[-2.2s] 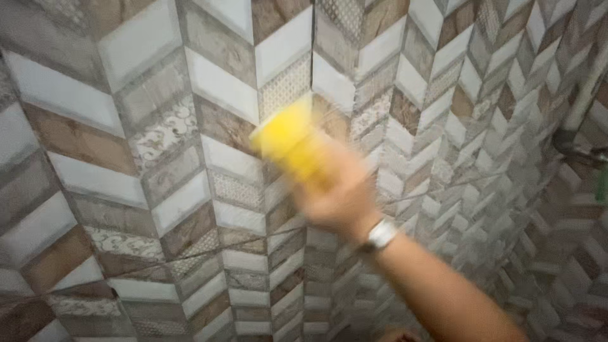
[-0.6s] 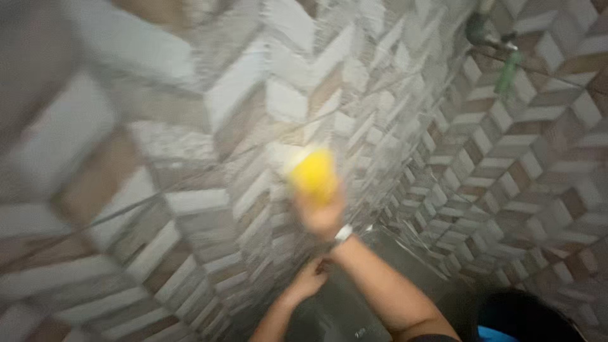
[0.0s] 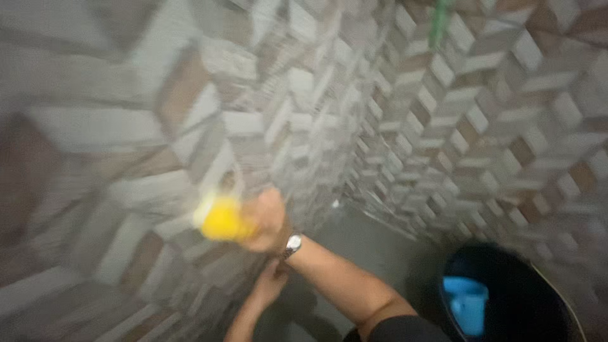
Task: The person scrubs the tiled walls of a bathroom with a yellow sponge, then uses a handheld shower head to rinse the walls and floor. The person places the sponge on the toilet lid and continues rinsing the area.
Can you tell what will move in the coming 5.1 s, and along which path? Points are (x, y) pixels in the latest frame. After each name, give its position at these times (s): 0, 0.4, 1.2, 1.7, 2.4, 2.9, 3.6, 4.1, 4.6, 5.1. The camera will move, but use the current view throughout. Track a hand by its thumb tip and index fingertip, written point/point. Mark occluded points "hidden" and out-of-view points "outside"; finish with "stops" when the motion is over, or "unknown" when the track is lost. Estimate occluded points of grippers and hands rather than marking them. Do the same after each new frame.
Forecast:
yellow scrub brush: (221, 218) (266, 204) (320, 206) (388, 125) (359, 57) (401, 78) (448, 141) (444, 165) (412, 145) (357, 115)
left hand: (286, 272)/(291, 256) (289, 276)/(296, 260) (318, 219)/(317, 184) (369, 135)/(374, 127) (380, 84)/(371, 80) (383, 77)/(374, 76) (431, 142)/(444, 138) (436, 175)/(441, 170) (407, 141)/(400, 141) (369, 124)/(346, 113)
right hand: (242, 215)/(250, 201) (268, 217)/(281, 201) (321, 211)/(321, 196) (402, 141)/(403, 122) (466, 168)/(482, 163) (487, 168)/(502, 166) (456, 162)/(467, 155) (455, 172)/(465, 165) (446, 179)/(456, 173) (441, 186)/(448, 180)

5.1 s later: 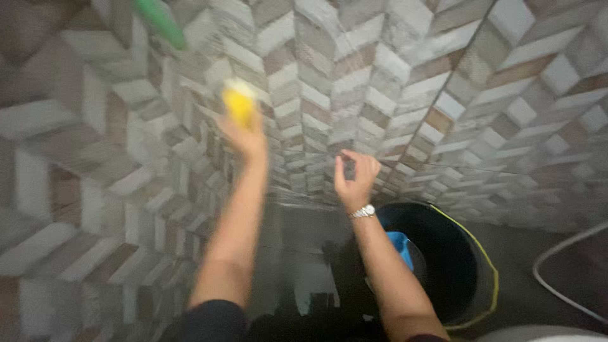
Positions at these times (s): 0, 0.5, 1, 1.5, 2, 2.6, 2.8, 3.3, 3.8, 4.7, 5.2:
yellow scrub brush: (240, 104) (239, 120) (216, 91) (330, 117) (316, 88) (347, 4) (418, 103) (430, 74) (340, 75) (245, 50) (241, 117)
left hand: (257, 110)/(228, 104) (247, 116)/(224, 121) (227, 86)/(200, 88) (320, 125)/(317, 115) (298, 89)/(295, 81) (324, 30)/(332, 1) (395, 96)/(411, 86) (403, 76)/(419, 66) (325, 86)/(321, 76) (248, 70)/(223, 46) (253, 111)/(225, 111)
right hand: (339, 160)/(344, 153) (345, 166)/(351, 163) (341, 169)/(345, 167) (355, 157)/(360, 158) (352, 160)/(355, 163) (356, 161)/(358, 164) (351, 163)/(353, 164) (355, 165)/(357, 167) (357, 164)/(359, 167) (351, 172)/(354, 176) (345, 172)/(350, 174)

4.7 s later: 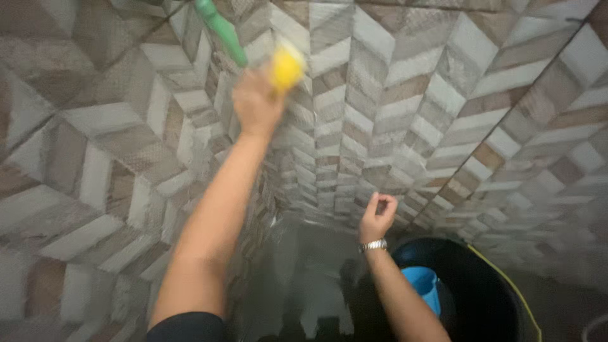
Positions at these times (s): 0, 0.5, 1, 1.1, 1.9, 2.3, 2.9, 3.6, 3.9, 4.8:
yellow scrub brush: (286, 66) (273, 128) (315, 177) (308, 187) (337, 192) (446, 62) (368, 156) (348, 167) (337, 147) (283, 131)
left hand: (286, 86)/(266, 61) (285, 125)/(258, 122) (322, 180)/(304, 169) (319, 185)/(305, 177) (332, 192)/(327, 186) (303, 178)/(301, 176) (273, 200)/(280, 194) (276, 217)/(289, 215) (269, 204)/(281, 200) (277, 212)/(287, 210)
right hand: (373, 198)/(377, 202) (368, 196)/(372, 199) (356, 194)/(362, 195) (361, 192)/(365, 194) (345, 196)/(357, 187) (428, 90)/(459, 66) (376, 165)/(380, 158) (351, 179)/(356, 174) (342, 167)/(345, 162) (300, 146)/(290, 135)

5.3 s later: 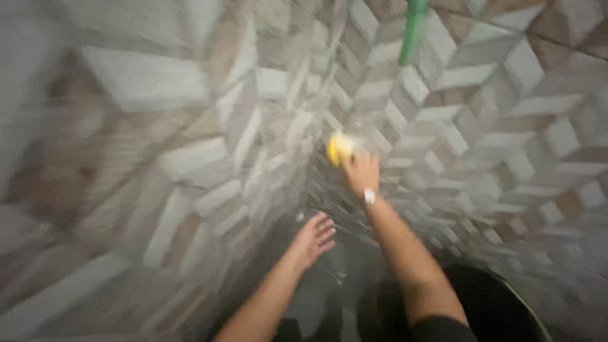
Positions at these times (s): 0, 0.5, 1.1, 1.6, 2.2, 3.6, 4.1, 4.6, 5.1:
yellow scrub brush: (340, 149) (351, 184) (402, 187) (401, 198) (457, 170) outside (560, 87) (456, 118) (403, 201)
left hand: (315, 215)/(320, 216) (306, 215)/(311, 214) (308, 219)/(307, 220) (297, 215)/(301, 216) (288, 219)/(291, 221) (313, 214)/(314, 219) (315, 219)/(316, 223) (298, 223)/(300, 225) (284, 228)/(285, 228)
right hand: (342, 163)/(338, 154) (353, 189)/(357, 188) (408, 195)/(413, 190) (409, 205)/(415, 197) (426, 176)/(444, 175) (570, 84)/(607, 83) (510, 80)/(542, 81) (431, 142)/(450, 136) (395, 218)/(400, 212)

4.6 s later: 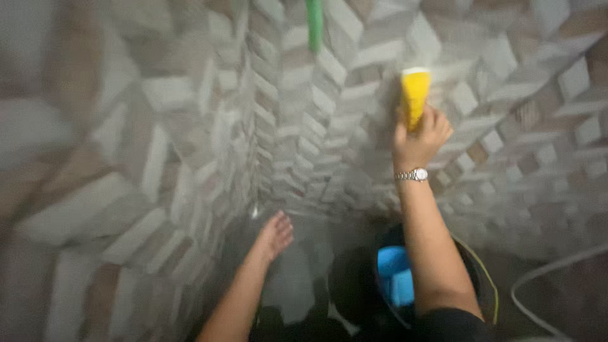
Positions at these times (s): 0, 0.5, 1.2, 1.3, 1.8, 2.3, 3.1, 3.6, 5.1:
yellow scrub brush: (414, 93) (378, 179) (375, 180) (402, 157) (479, 129) (501, 126) (433, 191) (392, 206) (492, 87)
left hand: (279, 213)/(282, 215) (267, 219)/(267, 220) (283, 209)/(283, 212) (285, 208)/(285, 211) (291, 207)/(290, 212) (299, 205)/(299, 210) (302, 203)/(299, 210) (288, 206)/(288, 213) (304, 206)/(301, 211)
right hand: (394, 118)/(411, 111) (371, 196)/(376, 190) (380, 191)/(383, 182) (401, 175)/(411, 166) (456, 141)/(472, 138) (479, 120)/(518, 118) (428, 184)/(435, 190) (407, 198)/(402, 206) (436, 103)/(465, 90)

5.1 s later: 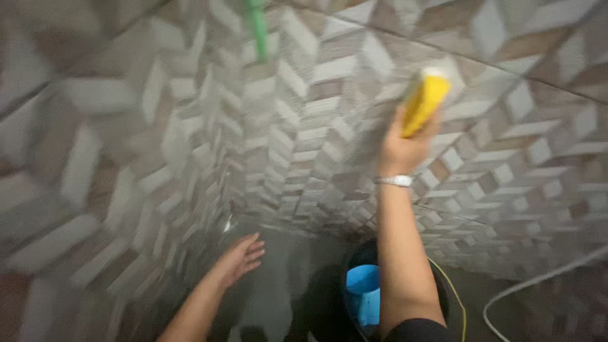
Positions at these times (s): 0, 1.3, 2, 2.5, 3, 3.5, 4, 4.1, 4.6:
yellow scrub brush: (425, 101) (281, 200) (363, 168) (337, 162) (348, 170) (321, 149) (309, 148) (314, 147) (285, 138)
left hand: (257, 234)/(256, 237) (245, 234)/(248, 236) (235, 240)/(235, 243) (228, 241)/(228, 242) (241, 240)/(244, 244) (246, 240)/(246, 245) (251, 243)/(255, 246) (251, 243)/(256, 246) (257, 237)/(255, 242)
right hand: (376, 119)/(400, 105) (289, 205)/(280, 192) (352, 184)/(368, 170) (345, 179)/(353, 162) (361, 183)/(362, 166) (330, 169)/(322, 145) (326, 161)/(316, 139) (332, 159)/(322, 137) (309, 153)/(301, 140)

